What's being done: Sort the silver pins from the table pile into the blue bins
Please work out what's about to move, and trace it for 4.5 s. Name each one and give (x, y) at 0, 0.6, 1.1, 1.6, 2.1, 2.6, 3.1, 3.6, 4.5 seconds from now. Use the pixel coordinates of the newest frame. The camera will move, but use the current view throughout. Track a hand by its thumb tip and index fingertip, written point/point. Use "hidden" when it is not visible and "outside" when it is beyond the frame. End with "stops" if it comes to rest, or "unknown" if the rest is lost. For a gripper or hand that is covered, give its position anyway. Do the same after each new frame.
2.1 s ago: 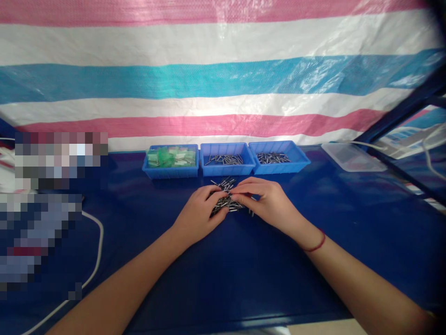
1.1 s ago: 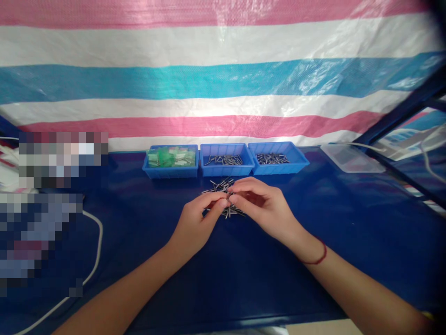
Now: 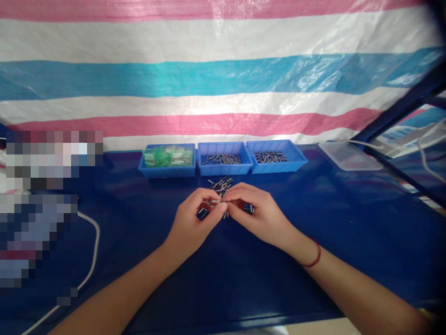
silver pin: (223, 201) (259, 167) hidden hidden hidden hidden hidden hidden hidden
silver pin: (262, 218) (262, 218) (256, 213) (246, 200) (226, 205) (228, 197) (239, 187) (271, 158) hidden
left hand: (221, 206)/(219, 201) (223, 209)/(225, 195) (222, 208)/(226, 198) (226, 210)/(229, 200) (221, 205)/(222, 206) (219, 203)/(220, 202) (219, 203)/(219, 197) (215, 204)/(216, 200) (220, 203)/(219, 202)
right hand: (227, 205)/(223, 208) (262, 164)/(259, 170) (264, 219)/(272, 222) (247, 206)/(248, 212) (229, 213)/(225, 216) (234, 201)/(230, 199) (242, 189)/(242, 192) (270, 159)/(270, 156) (225, 207)/(219, 210)

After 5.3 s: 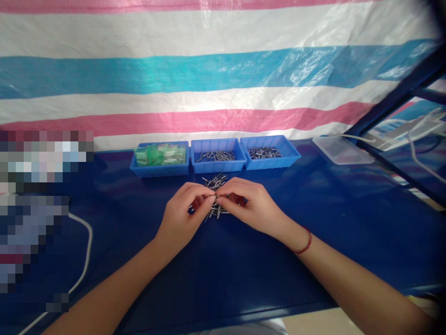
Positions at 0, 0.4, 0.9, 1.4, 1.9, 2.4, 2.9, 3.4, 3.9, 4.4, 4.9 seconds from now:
silver pin: hidden hidden hidden hidden (215, 197) (216, 196) (216, 197) (220, 194) (225, 191) (261, 152) hidden
left hand: (212, 200)/(213, 197) (215, 204)/(214, 200) (215, 210)/(215, 205) (209, 206)/(212, 201) (211, 202)/(213, 182) (212, 200)/(211, 199) (211, 201)/(212, 199) (210, 199)/(211, 199) (210, 199)/(211, 195) (210, 203)/(213, 197) (215, 211)/(214, 197)
right hand: (220, 202)/(216, 202) (224, 197)/(227, 204) (277, 144)/(277, 149) (232, 194)/(232, 198) (221, 202)/(216, 203) (221, 200)/(216, 200) (220, 202)/(215, 202) (224, 197)/(219, 197) (227, 193)/(227, 200) (264, 153)/(261, 153) (234, 194)/(232, 193)

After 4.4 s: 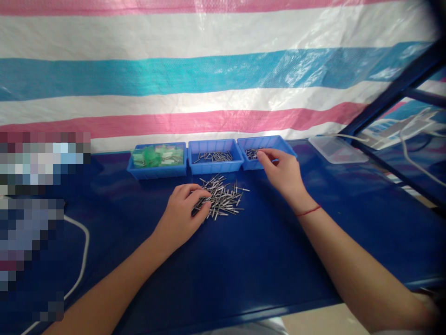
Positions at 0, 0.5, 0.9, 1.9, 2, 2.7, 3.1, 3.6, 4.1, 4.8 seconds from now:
silver pin: hidden hidden hidden (216, 199) (216, 199) (235, 160) hidden hidden hidden hidden
left hand: (208, 203)/(211, 198) (213, 211)/(212, 197) (213, 209)/(214, 207) (213, 206)/(216, 203) (214, 206)/(216, 202) (206, 203)/(202, 195) (202, 217)/(199, 217) (207, 205)/(206, 207) (211, 206)/(210, 209) (209, 205)/(209, 206)
right hand: (261, 153)/(259, 153) (232, 194)/(230, 193) (225, 203)/(224, 206) (220, 201)/(220, 203) (220, 202)/(220, 203) (236, 174)/(238, 180) (263, 150)/(262, 159) (221, 203)/(217, 200) (216, 205)/(217, 205) (217, 206)/(216, 207)

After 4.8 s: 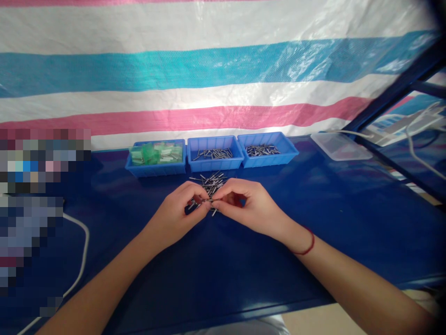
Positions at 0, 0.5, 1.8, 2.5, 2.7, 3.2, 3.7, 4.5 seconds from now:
left hand: (208, 204)/(208, 204) (208, 203)/(205, 201) (203, 206)/(203, 204) (202, 194)/(204, 195) (203, 196)/(205, 197) (211, 204)/(213, 203) (209, 203)/(208, 199) (208, 212)/(210, 195)
right hand: (215, 205)/(215, 205) (212, 206)/(212, 211) (227, 187)/(229, 195) (214, 200)/(212, 199) (216, 196)/(214, 196) (214, 202)/(212, 201) (219, 203)/(215, 204) (265, 150)/(260, 151)

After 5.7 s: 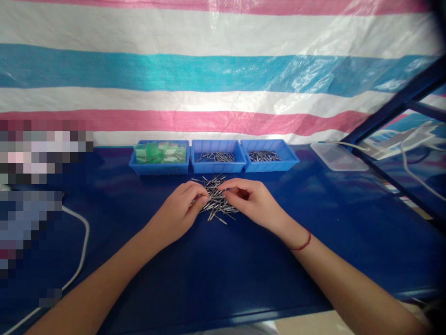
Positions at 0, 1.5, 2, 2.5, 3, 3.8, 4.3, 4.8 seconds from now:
silver pin: (224, 191) (211, 199) (276, 151) hidden hidden hidden hidden hidden
left hand: (207, 198)/(209, 203) (211, 204)/(208, 197) (209, 205)/(214, 194) (205, 208)/(203, 203) (207, 204)/(205, 204) (215, 207)/(217, 203) (213, 204)/(215, 204) (212, 205)/(210, 198)
right hand: (224, 195)/(217, 193) (217, 205)/(213, 208) (279, 147)/(275, 158) (232, 182)/(232, 193) (220, 203)/(220, 205) (219, 203)/(217, 200) (220, 205)/(218, 201) (217, 203)/(214, 209)

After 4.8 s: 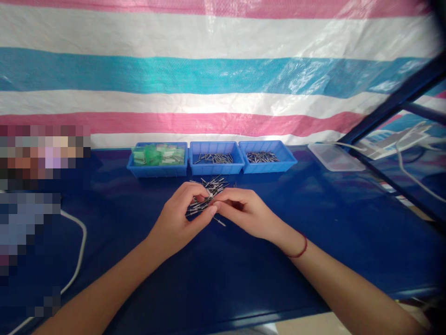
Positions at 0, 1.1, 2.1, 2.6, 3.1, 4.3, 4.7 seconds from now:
left hand: (210, 207)/(209, 200) (197, 208)/(196, 208) (204, 196)/(205, 196) (213, 207)/(216, 208) (212, 205)/(213, 204) (203, 206)/(205, 197) (200, 207)/(199, 207)
right hand: (215, 205)/(213, 211) (226, 193)/(226, 202) (217, 202)/(215, 206) (217, 203)/(217, 205) (218, 204)/(216, 201) (269, 152)/(263, 161) (234, 178)/(232, 189)

